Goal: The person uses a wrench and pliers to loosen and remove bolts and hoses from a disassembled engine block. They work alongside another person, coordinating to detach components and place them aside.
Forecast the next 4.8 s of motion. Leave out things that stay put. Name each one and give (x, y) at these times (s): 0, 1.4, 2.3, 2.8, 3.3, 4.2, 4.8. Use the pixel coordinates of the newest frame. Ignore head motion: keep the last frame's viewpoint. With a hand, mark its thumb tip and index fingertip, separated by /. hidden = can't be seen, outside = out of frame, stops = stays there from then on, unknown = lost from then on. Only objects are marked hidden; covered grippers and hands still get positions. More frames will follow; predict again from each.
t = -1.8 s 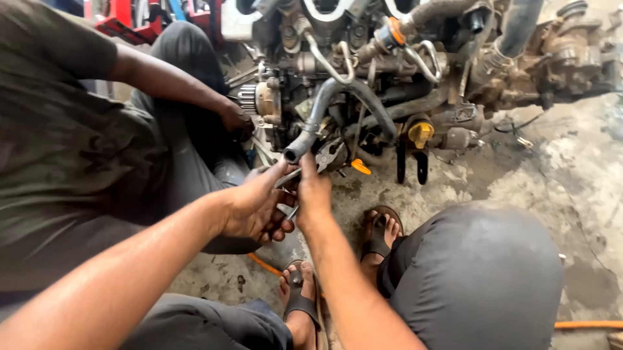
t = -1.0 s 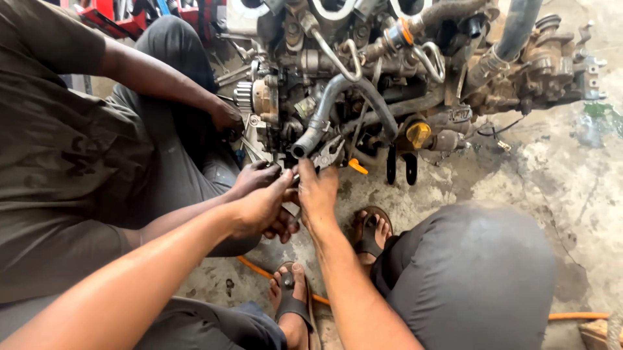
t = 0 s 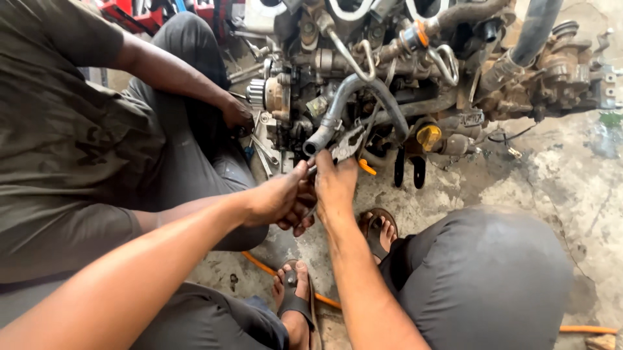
metal slip-joint pliers: (329, 160) (300, 248) (326, 245) (321, 249) stops
left hand: (304, 157)/(325, 206) (303, 276)/(286, 248) (280, 256)/(263, 233) (279, 259)/(270, 235) (282, 257)/(271, 232) stops
right hand: (322, 153)/(319, 155) (286, 219)/(288, 225) (308, 242)/(317, 238) (306, 249)/(316, 247) stops

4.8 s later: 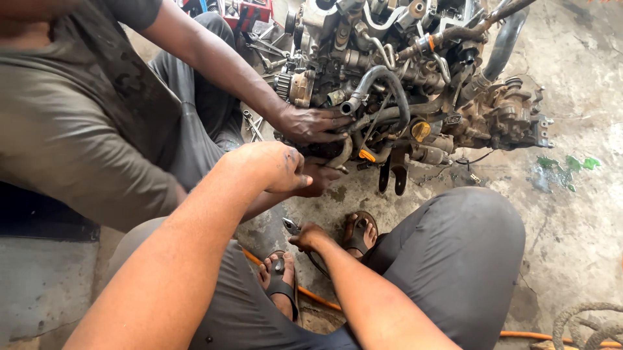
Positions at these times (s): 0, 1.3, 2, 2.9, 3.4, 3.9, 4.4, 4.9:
metal slip-joint pliers: (304, 240) (305, 242) (306, 241) (303, 247) (300, 247) (299, 258) stops
right hand: (290, 240)/(299, 239) (291, 242)/(302, 246) (293, 241)/(307, 246) (292, 246)/(305, 252) (289, 254)/(306, 258) (291, 267)/(308, 268) (288, 266)/(302, 266) (290, 268)/(300, 267)

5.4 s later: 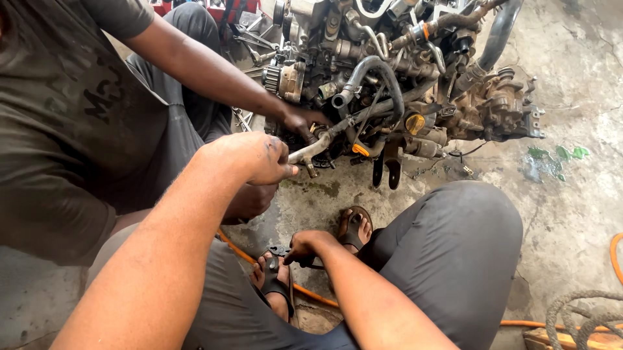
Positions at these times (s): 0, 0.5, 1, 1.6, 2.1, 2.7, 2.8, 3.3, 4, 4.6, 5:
metal slip-joint pliers: (290, 255) (307, 251) (381, 161) (375, 138) (371, 146) (367, 131) (365, 142) (360, 162) (362, 147) (363, 157) (361, 160)
bent metal coolant pipe: (297, 157) (297, 157) (297, 157) (297, 157) (297, 157) (297, 157) (297, 157) (297, 157) (271, 162) (256, 152) (278, 124)
left hand: (297, 174)/(284, 164) (299, 174)/(284, 166) (399, 182)/(387, 169) (363, 131)/(384, 143) (384, 138)/(369, 149) (375, 120)/(391, 146) (381, 146)/(366, 152) (379, 179)/(365, 178) (326, 149)/(328, 147) (320, 154)/(322, 151) (321, 154)/(315, 158)
right hand: (286, 263)/(296, 263) (299, 255)/(307, 254) (382, 160)/(393, 155) (379, 156)/(387, 146) (376, 172)/(373, 181) (380, 146)/(382, 162) (375, 176)/(376, 186) (367, 199)/(363, 195) (363, 163)/(366, 169) (370, 187)/(370, 184) (365, 190)/(362, 179)

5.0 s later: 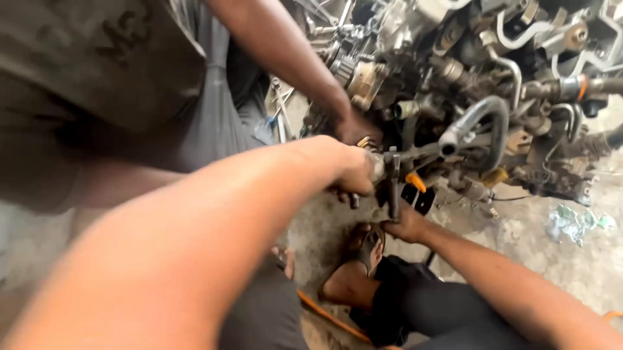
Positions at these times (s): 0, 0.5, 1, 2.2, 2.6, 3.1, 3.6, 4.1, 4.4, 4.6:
metal slip-joint pliers: (394, 192) (419, 205) (424, 215) (410, 193) (421, 190) (503, 204) (423, 233) (405, 247) (395, 245) (390, 240)
bent metal coolant pipe: (355, 170) (357, 170) (362, 178) (354, 164) (354, 166) (316, 170) (293, 186) outside stops
left hand: (366, 188)/(355, 186) (366, 192)/(352, 190) (373, 197)/(355, 201) (371, 184)/(360, 179) (367, 184)/(359, 177) (333, 195)/(320, 191) (332, 189)/(315, 172) (392, 211)/(377, 183) (333, 180)/(326, 159) (327, 166)/(319, 145)
right hand: (387, 229)/(386, 212) (421, 245)/(413, 213) (425, 245)/(413, 252) (400, 235)/(394, 226) (415, 236)/(409, 200) (538, 245)/(492, 242) (448, 272)/(440, 268) (431, 276)/(436, 264) (431, 277)/(431, 267) (428, 272)/(427, 260)

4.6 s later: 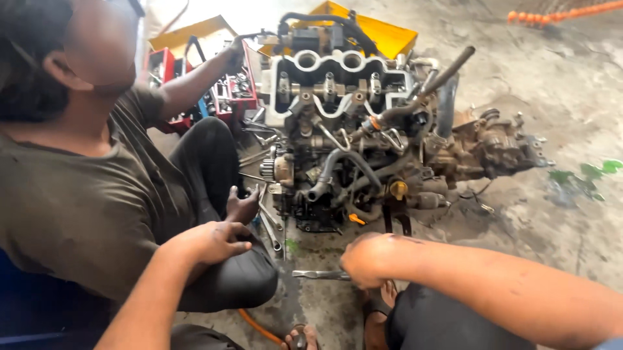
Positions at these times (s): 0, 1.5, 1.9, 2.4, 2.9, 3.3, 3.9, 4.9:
metal slip-joint pliers: (329, 275) (348, 244) (343, 252) (345, 251) (343, 265) (325, 301) (325, 345) (317, 202)
left hand: (249, 248)/(248, 236) (251, 249)/(249, 234) (248, 244)/(246, 231) (247, 244)/(245, 226) (248, 239)/(245, 221) (254, 253)/(249, 244) (257, 253)/(253, 243) (334, 225)/(327, 225)
right hand: (368, 284)/(370, 275) (390, 253)/(393, 250) (377, 256)/(382, 254) (384, 258)/(376, 245) (386, 266)/(380, 260) (372, 294)/(366, 285) (361, 329)/(358, 320) (333, 214)/(332, 222)

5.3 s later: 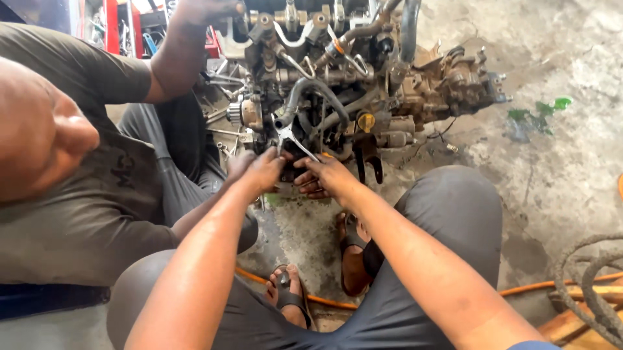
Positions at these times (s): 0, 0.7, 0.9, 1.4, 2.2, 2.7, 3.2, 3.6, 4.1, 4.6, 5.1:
metal slip-joint pliers: (291, 147) (300, 145) (299, 141) (302, 139) (297, 143) (297, 170) (292, 215) (294, 152) (303, 150) (303, 148) (283, 161)
left hand: (283, 160)/(286, 160) (280, 155)/(281, 150) (282, 148)/(282, 144) (300, 144)/(281, 156) (309, 161)/(286, 150) (311, 182)/(312, 189) (303, 214)/(292, 217) (283, 146)/(275, 156) (285, 137)/(287, 147) (280, 140)/(281, 157) (274, 171)/(278, 171)
right hand: (306, 163)/(297, 169) (309, 160)/(297, 159) (307, 154)/(296, 151) (305, 147)/(283, 155) (294, 158)/(274, 164) (299, 194)/(297, 201) (287, 225)/(283, 232) (295, 170)/(278, 173) (305, 147)/(276, 155) (307, 139)/(280, 145) (273, 165)/(266, 172)

